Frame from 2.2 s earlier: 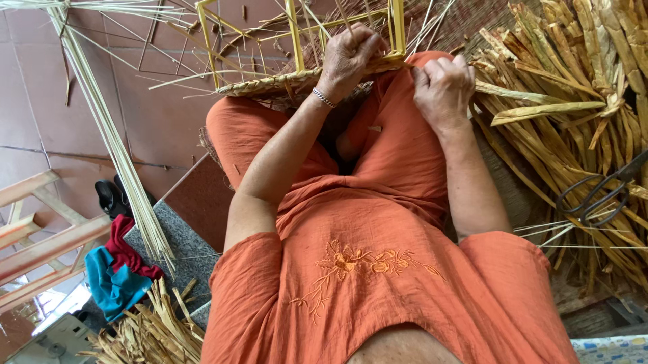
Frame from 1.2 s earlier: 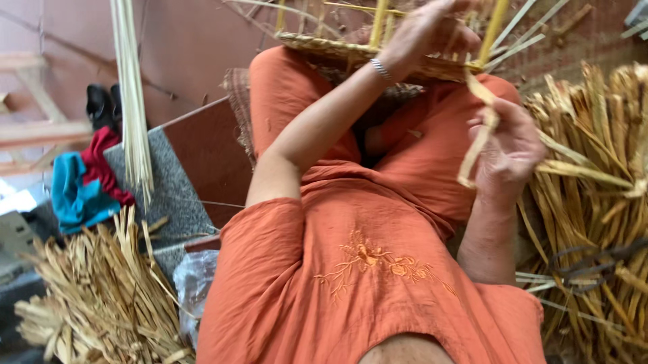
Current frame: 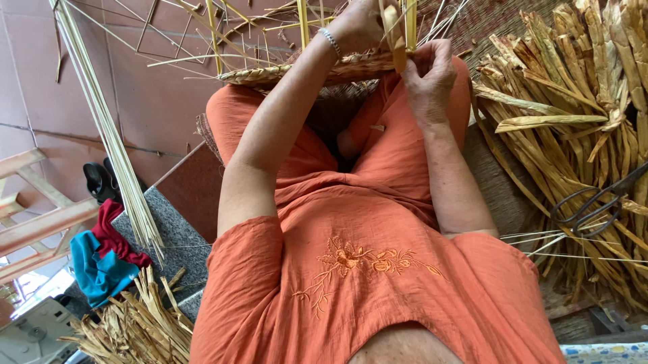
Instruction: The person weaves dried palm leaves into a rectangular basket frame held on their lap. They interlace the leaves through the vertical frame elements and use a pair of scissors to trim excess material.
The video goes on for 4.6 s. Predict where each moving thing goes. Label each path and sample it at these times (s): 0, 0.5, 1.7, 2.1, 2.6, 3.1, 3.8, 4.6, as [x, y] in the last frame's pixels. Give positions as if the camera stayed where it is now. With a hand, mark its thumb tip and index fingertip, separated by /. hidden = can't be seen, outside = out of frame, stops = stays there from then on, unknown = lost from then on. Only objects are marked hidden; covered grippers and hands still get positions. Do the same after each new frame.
dried palm leaf strip: [395, 35] [391, 38] [387, 102] [421, 108] [452, 57] [426, 7] [414, 9] [403, 10]
left hand: [394, 38]/[393, 27] [391, 36]/[398, 22] [401, 48]/[396, 39] [403, 58]/[403, 46] [407, 56]/[399, 31] [401, 39]/[394, 28] [379, 57]/[404, 29] outside
right hand: [399, 50]/[419, 54] [400, 55]/[410, 61] [397, 73]/[395, 82] [419, 90]/[419, 108] [469, 43]/[448, 52] [434, 9]/[427, 13] [416, 10]/[418, 7] [446, 12]/[433, 17]

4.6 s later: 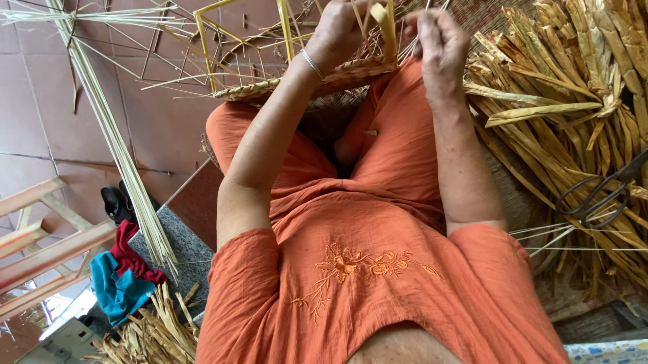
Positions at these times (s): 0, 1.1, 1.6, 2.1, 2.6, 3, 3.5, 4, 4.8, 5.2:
rectangular basket frame with woven base: [296, 55] [296, 53] [295, 54] [299, 54] [298, 53] [297, 52] [301, 55] [300, 56] [309, 53] [307, 60]
dried palm leaf strip: [383, 20] [384, 24] [388, 39] [436, 107] [411, 68] [409, 70] [380, 20] [379, 16] [431, 62] [389, 89]
left hand: [374, 12]/[378, 7] [381, 47]/[381, 35] [386, 44]/[384, 26] [375, 41]/[381, 29] [390, 60]/[377, 35] [390, 63]/[386, 53] [382, 47]/[374, 49] [397, 61]/[391, 39] [403, 56]/[395, 50] [352, 94]/[346, 74]
right hand: [422, 19]/[411, 25] [386, 61]/[398, 61] [395, 67]/[398, 74] [461, 122]/[465, 111] [405, 65]/[410, 78] [411, 74]/[412, 90] [412, 20]/[408, 25] [400, 30]/[407, 5] [427, 73]/[412, 78] [490, 76]/[498, 63]

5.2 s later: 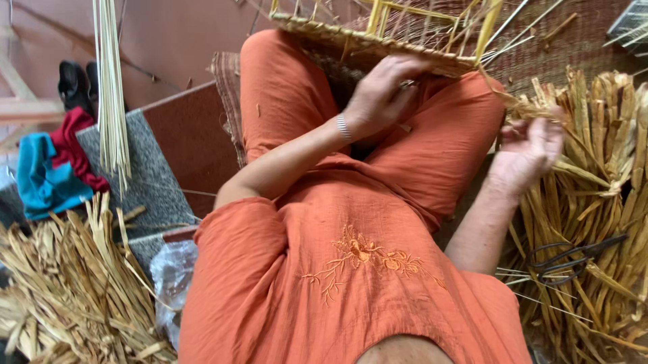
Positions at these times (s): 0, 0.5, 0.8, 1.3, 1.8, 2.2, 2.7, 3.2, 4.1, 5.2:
rectangular basket frame with woven base: [380, 28] [314, 22] [195, 50] [205, 52] [345, 16] [362, 23] [377, 17] [378, 18] [384, 11] [390, 6]
dried palm leaf strip: [511, 99] [395, 38] [395, 38] [395, 38] [395, 38] [395, 38] [395, 38] [395, 38] [395, 38] hidden
black metal scissors: [575, 257] [575, 257] [575, 257] [571, 45] outside [575, 125] [400, 65] [402, 58] [370, 50] [511, 32]
left hand: [408, 84]/[415, 61] [297, 34]/[294, 34] [195, 59]/[194, 62] [204, 64]/[208, 70] [326, 17]/[328, 21] [346, 26]/[350, 25] [358, 33]/[363, 29] [358, 39]/[361, 34] [340, 38]/[346, 40] outside/[275, 8]
right hand: [540, 116]/[552, 106] [544, 104]/[544, 95] [470, 92]/[470, 91] [549, 82]/[565, 62] [647, 202]/outside [574, 165]/[550, 107] [406, 64]/[393, 69] [400, 57]/[412, 78] [370, 52]/[367, 59] [493, 14]/[499, 12]

